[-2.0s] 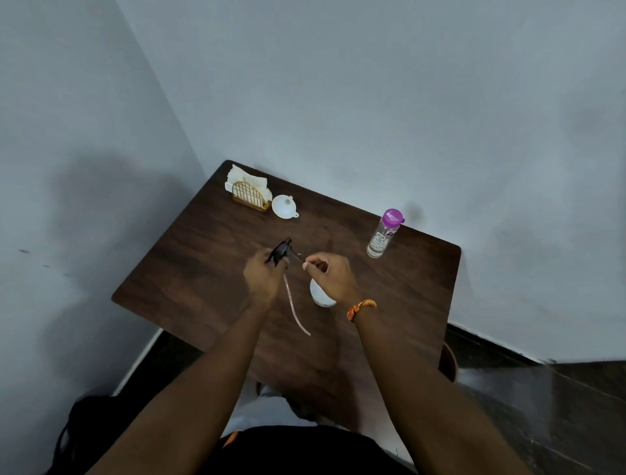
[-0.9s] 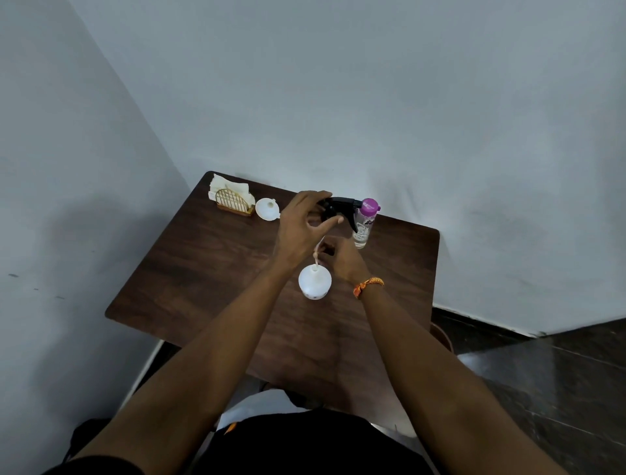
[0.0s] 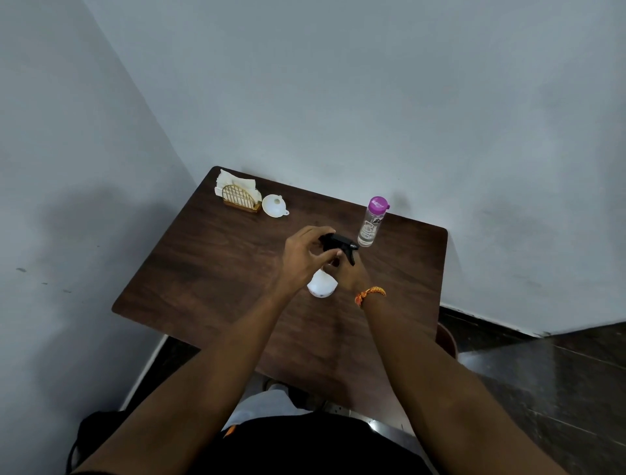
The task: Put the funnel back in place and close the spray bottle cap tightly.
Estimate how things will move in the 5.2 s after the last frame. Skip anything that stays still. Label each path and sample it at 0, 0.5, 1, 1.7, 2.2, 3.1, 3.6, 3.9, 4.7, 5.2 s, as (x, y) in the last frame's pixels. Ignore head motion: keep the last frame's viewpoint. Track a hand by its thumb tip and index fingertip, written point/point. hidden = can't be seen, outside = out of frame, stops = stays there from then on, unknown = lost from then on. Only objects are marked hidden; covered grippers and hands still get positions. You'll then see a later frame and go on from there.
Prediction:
black trigger spray cap with tube: (337, 244) (331, 267) (331, 265) (327, 269) (325, 269) (329, 273) (328, 271) (328, 266) (319, 256) (319, 236)
white spray bottle: (322, 283) (323, 284) (325, 282) (324, 283) (321, 283) (315, 281) (315, 282) (315, 280) (309, 286) (305, 273)
left hand: (337, 252)/(330, 231) (324, 271)/(325, 255) (325, 272)/(319, 249) (319, 277)/(320, 268) (320, 274)/(323, 270) (320, 274)/(323, 263) (321, 272)/(326, 260) (323, 267)/(328, 261) (311, 268)/(315, 256) (314, 255)/(311, 245)
right hand: (324, 264)/(326, 256) (326, 286)/(329, 271) (337, 279)/(328, 260) (320, 272)/(323, 263) (318, 272)/(323, 264) (320, 272)/(325, 264) (316, 275)/(337, 260) (314, 271)/(328, 266) (309, 275)/(321, 268) (306, 259)/(313, 262)

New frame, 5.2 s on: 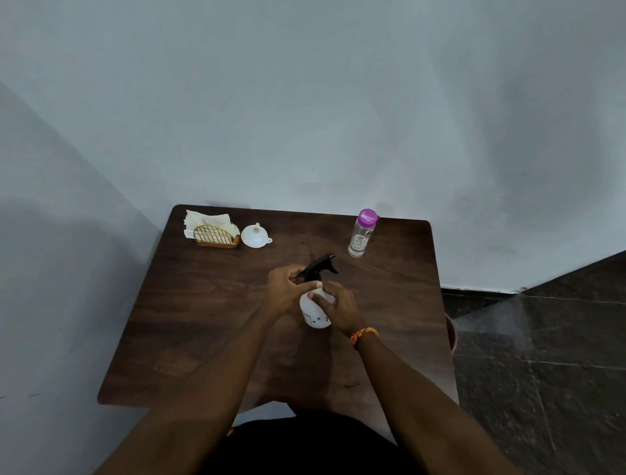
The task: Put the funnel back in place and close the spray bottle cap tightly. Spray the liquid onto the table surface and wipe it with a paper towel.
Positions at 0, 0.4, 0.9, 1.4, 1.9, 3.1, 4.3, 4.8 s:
black trigger spray cap with tube: (319, 265) (322, 266) (322, 265) (317, 264) (314, 260) (309, 259) (347, 267) (398, 297)
white spray bottle: (315, 309) (318, 308) (320, 308) (318, 303) (317, 302) (312, 307) (341, 320) (375, 357)
left hand: (319, 287)/(312, 276) (324, 278)/(314, 266) (317, 280)/(314, 261) (314, 275)/(310, 250) (307, 274)/(309, 258) (316, 270)/(312, 272) unknown
right hand: (310, 293)/(317, 292) (313, 287)/(318, 290) (314, 288)/(320, 294) (313, 283)/(319, 283) (315, 281)/(315, 278) (308, 282)/(311, 289) (331, 289)/(342, 287) (380, 324)/(380, 300)

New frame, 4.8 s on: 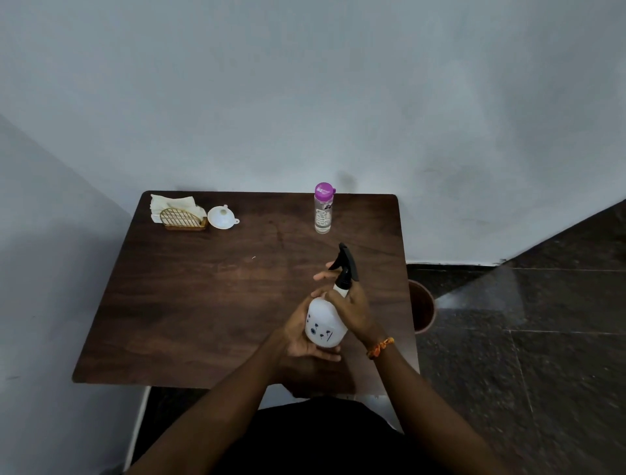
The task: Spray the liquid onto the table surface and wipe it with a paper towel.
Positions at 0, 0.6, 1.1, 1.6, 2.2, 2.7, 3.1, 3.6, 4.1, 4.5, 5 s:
black trigger spray cap with tube: (345, 264) (363, 299) (343, 341) (324, 362) (328, 377) (352, 389) (355, 394) (361, 410) (358, 399) (356, 404) (346, 393)
white spray bottle: (326, 323) (358, 359) (332, 399) (306, 420) (308, 438) (327, 445) (327, 431) (333, 453) (330, 436) (327, 444) (318, 435)
left hand: (320, 294)/(343, 330) (321, 313)/(326, 332) (299, 303)/(300, 314) (283, 312)/(283, 299) (278, 318)/(279, 303) (287, 320)/(285, 312) (284, 321)/(286, 308) (290, 324)/(285, 314) (284, 329)/(286, 308) (304, 329)/(307, 330) (351, 369)/(347, 379)
right hand: (328, 291)/(328, 268) (352, 320)/(348, 310) (326, 351)/(328, 355) (308, 373)/(310, 377) (313, 391)/(314, 392) (334, 394)/(337, 398) (339, 396)/(338, 403) (346, 414)/(346, 425) (342, 389)/(343, 393) (337, 394)/(342, 395) (331, 384)/(339, 376)

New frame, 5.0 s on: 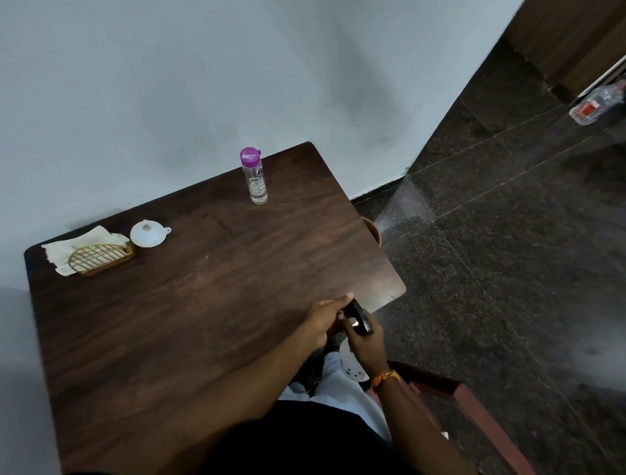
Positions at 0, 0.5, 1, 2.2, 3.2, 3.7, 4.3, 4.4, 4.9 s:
black trigger spray cap with tube: (358, 317) (360, 317) (362, 317) (370, 278) (210, 186) (194, 180) (189, 181) stops
white spray bottle: (354, 361) (355, 361) (364, 363) (374, 330) (228, 214) (210, 209) stops
left hand: (353, 296)/(351, 308) (356, 299)/(363, 306) (361, 300)/(359, 308) (357, 268)/(371, 271) (202, 209)/(205, 204) (218, 247)/(226, 245) (205, 256)/(212, 253) (202, 264)/(208, 261) (155, 285)/(162, 280)
right hand: (343, 317)/(345, 308) (348, 318)/(348, 315) (350, 320)/(350, 317) (360, 282)/(361, 285) (198, 195)/(199, 187) (184, 197)/(187, 174) (205, 218)/(217, 193) (213, 232)/(226, 203) (97, 240)/(94, 242)

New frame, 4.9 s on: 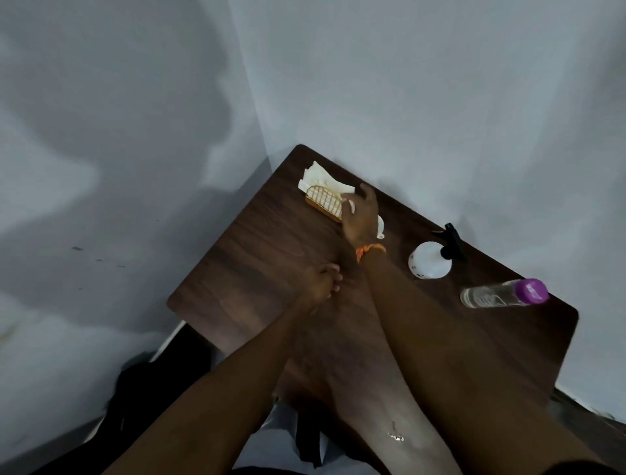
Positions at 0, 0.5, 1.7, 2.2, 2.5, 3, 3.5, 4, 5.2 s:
white paper towel: hidden (324, 179) (451, 436) (453, 433) (449, 403) (469, 437) (428, 396) (484, 379) (504, 467)
left hand: (333, 270)/(339, 270) (311, 264)/(316, 265) (419, 385)/(420, 370) (431, 457)/(449, 423) (425, 433)/(440, 398) (444, 452)/(450, 427) (408, 416)/(411, 393) (466, 393)/(470, 372) outside/(491, 459)
right hand: (346, 203)/(342, 200) (344, 197)/(340, 193) (502, 464)/(502, 446) (443, 452)/(448, 431) (424, 419)/(446, 399) (457, 460)/(465, 436) (416, 424)/(427, 396) (464, 395)/(480, 377) outside/(497, 465)

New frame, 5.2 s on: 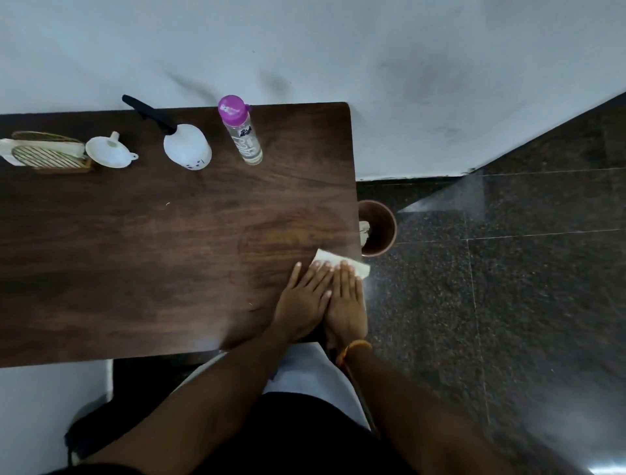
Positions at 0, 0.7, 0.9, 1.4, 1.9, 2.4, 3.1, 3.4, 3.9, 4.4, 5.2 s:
white paper towel: (340, 267) (328, 272) (351, 241) (245, 264) (281, 223) (253, 297) (243, 236) (253, 319) (270, 284) (289, 289) (317, 245)
left hand: (327, 294)/(330, 270) (316, 302)/(319, 278) (342, 264)/(345, 243) (234, 291)/(233, 270) (268, 243)/(270, 223) (242, 326)/(243, 301) (234, 259)/(234, 235) (243, 352)/(243, 326) (258, 311)/(259, 286) (277, 312)/(281, 288) (309, 270)/(312, 242)
right hand: (327, 296)/(339, 270) (319, 304)/(329, 278) (338, 268)/(354, 242) (236, 294)/(243, 265) (271, 246)/(283, 221) (244, 327)/(252, 297) (233, 266)/(244, 235) (245, 350)/(251, 317) (263, 310)/(270, 281) (283, 312)/(291, 286) (311, 266)/(319, 240)

